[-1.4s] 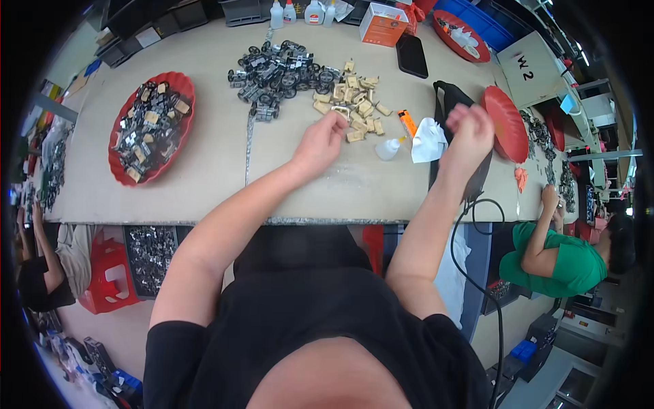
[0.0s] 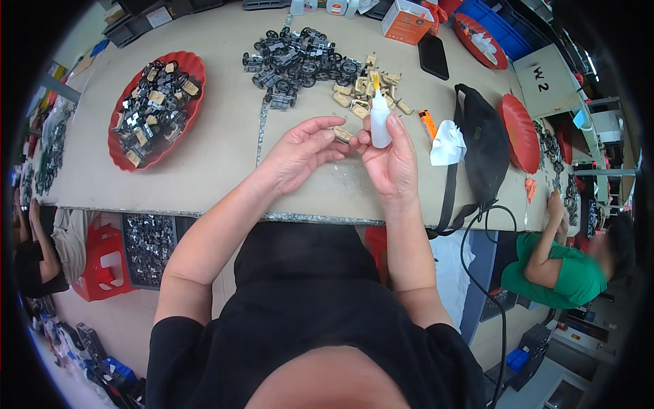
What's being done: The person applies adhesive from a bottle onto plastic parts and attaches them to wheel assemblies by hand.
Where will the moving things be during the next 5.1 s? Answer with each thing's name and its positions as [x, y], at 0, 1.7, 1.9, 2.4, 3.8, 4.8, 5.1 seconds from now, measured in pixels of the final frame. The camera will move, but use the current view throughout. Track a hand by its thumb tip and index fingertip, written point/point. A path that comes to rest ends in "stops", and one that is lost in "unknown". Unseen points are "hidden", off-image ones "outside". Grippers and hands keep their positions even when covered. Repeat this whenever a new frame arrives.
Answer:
small white glue bottle with yellow nozzle: [380, 121] [390, 143] [390, 145] [385, 155] hidden [382, 157] [383, 158]
tan plastic seat part: [342, 135] [334, 147] stops
left hand: [334, 133]/[344, 122] [324, 145]/[333, 138] [326, 148]/[334, 138] [329, 155]/[334, 141] stops
right hand: [394, 120]/[378, 104] [395, 141]/[393, 133] [395, 143]/[392, 134] [383, 156]/[387, 145] unknown

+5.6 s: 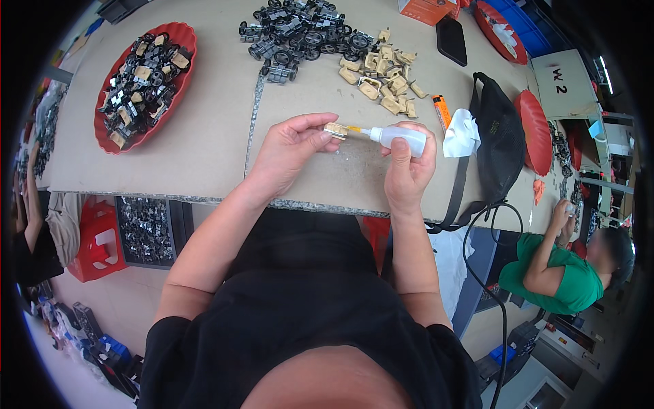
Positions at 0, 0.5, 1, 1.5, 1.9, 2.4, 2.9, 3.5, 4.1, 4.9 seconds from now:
small white glue bottle with yellow nozzle: [400, 139] [393, 139] [410, 136] [409, 124] stops
tan plastic seat part: [335, 130] [337, 132] [336, 130] [338, 130] [342, 136] [352, 132] [353, 121] [319, 101] [329, 98] [316, 120]
gray and black wheel assembly: [278, 70] [278, 70] [278, 70] [278, 70] [278, 70] [278, 70] [285, 96] [298, 127] [303, 127] [304, 129]
left hand: [329, 133]/[338, 119] [331, 136]/[338, 121] [330, 134]/[337, 119] [332, 133]/[339, 120] [335, 138]/[343, 125] [287, 90]/[282, 65] [276, 113]/[278, 103] [286, 121]/[289, 110] [294, 118]/[306, 108] [296, 113]/[301, 115]
right hand: [399, 140]/[403, 129] [389, 140]/[396, 129] [403, 136]/[407, 126] [403, 126]/[422, 118] [383, 141]/[375, 131] [369, 136]/[355, 131] [372, 127]/[356, 121] [336, 103]/[324, 101] [345, 102]/[333, 100] [331, 129]/[324, 122]

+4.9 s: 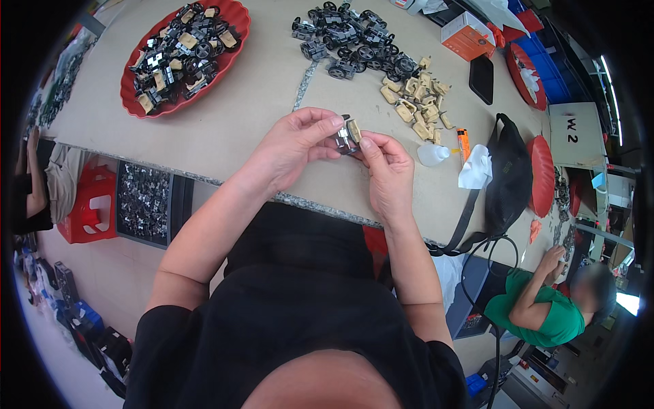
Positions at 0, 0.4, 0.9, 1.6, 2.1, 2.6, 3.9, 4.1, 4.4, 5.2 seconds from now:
tan plastic seat part: [354, 131] [352, 136] [347, 136] [346, 137] [346, 136] [349, 137] [355, 135] [351, 149] [351, 151] [348, 156]
gray and black wheel assembly: [344, 137] [346, 140] [344, 142] [345, 142] [345, 139] [348, 142] [351, 135] [349, 152] [348, 156] [346, 160]
left hand: [339, 120]/[340, 122] [343, 125]/[340, 125] [340, 126]/[340, 126] [342, 125]/[341, 126] [340, 120]/[341, 122] [343, 123]/[344, 124] [340, 139]/[342, 121] [333, 156]/[349, 133] [332, 160]/[343, 142] [331, 165]/[339, 153]
right hand: [367, 142]/[360, 134] [361, 143]/[357, 138] [358, 139]/[352, 131] [357, 145]/[351, 134] [348, 151]/[348, 132] [359, 139]/[353, 132] [355, 156]/[358, 134] [356, 168]/[353, 145] [356, 171]/[356, 150] [352, 173]/[355, 157]

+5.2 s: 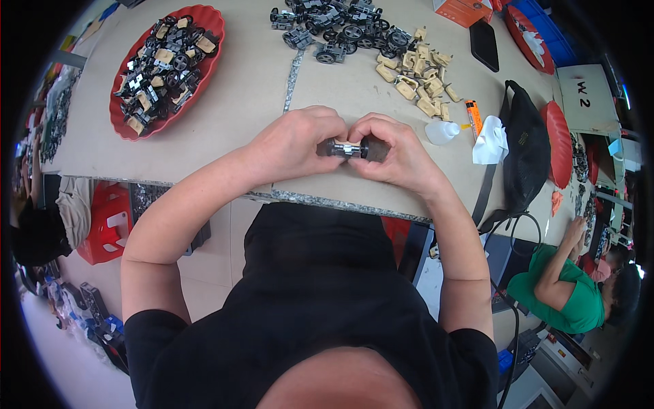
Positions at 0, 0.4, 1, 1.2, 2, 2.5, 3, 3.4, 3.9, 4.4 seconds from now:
left hand: [334, 156]/[340, 142] [335, 160]/[342, 145] [343, 135]/[347, 124] [351, 150]/[357, 144] [349, 150]/[348, 138] [342, 142]/[344, 133] [336, 156]/[344, 138] [335, 163]/[339, 146] stops
right hand: [357, 161]/[357, 144] [356, 163]/[357, 146] [381, 161]/[369, 143] [378, 163]/[362, 146] [351, 151]/[353, 141] [361, 154]/[358, 139] [361, 166]/[364, 146] stops

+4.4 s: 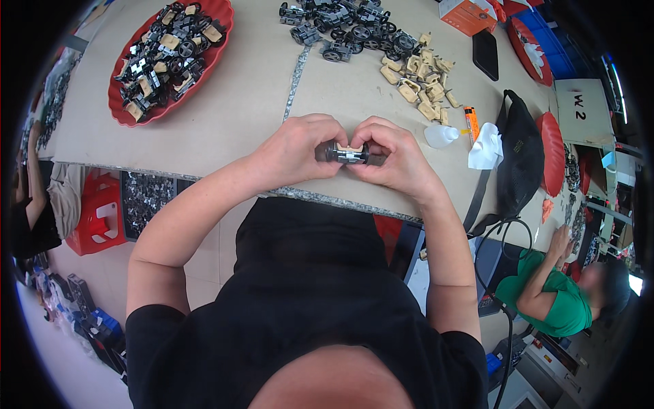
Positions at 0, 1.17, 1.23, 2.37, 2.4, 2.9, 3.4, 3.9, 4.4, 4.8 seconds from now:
tan plastic seat part: [349, 149] [352, 147] [352, 146] [344, 135] [344, 135] hidden hidden hidden hidden hidden
gray and black wheel assembly: [348, 154] [351, 153] [350, 151] [345, 133] [345, 134] [245, 38] hidden hidden hidden hidden
tan plastic seat part: [389, 75] [389, 75] [389, 75] [389, 75] [389, 75] [389, 75] [389, 75] [375, 86] [359, 99] [359, 111]
left hand: [334, 161]/[341, 145] [337, 163]/[345, 147] [335, 161]/[344, 145] [342, 138]/[338, 125] [342, 139]/[338, 126] [239, 65]/[237, 37] [229, 38]/[236, 13] [380, 89]/[386, 78] [354, 98]/[361, 91] [357, 114]/[360, 98]
right hand: [356, 167]/[356, 149] [359, 168]/[360, 149] [358, 167]/[359, 147] [353, 136]/[347, 130] [353, 138]/[348, 133] [384, 146]/[381, 128] [450, 162]/[463, 158] [433, 143]/[455, 130] [447, 152]/[443, 130] [449, 132]/[438, 120]

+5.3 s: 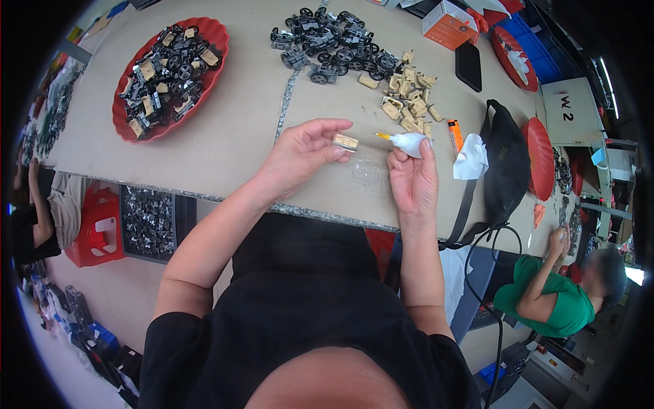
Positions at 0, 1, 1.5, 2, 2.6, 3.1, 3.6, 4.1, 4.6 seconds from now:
small white glue bottle with yellow nozzle: [410, 144] [399, 155] [397, 155] [395, 155] [394, 159] [394, 159] [396, 158] [397, 158] [401, 154]
right hand: [428, 142]/[417, 134] [398, 158]/[403, 144] [397, 156]/[401, 144] [392, 158]/[399, 146] [389, 162]/[397, 149] [388, 162]/[398, 149] [391, 161]/[402, 149] [392, 161]/[403, 149] [398, 154]/[405, 142]

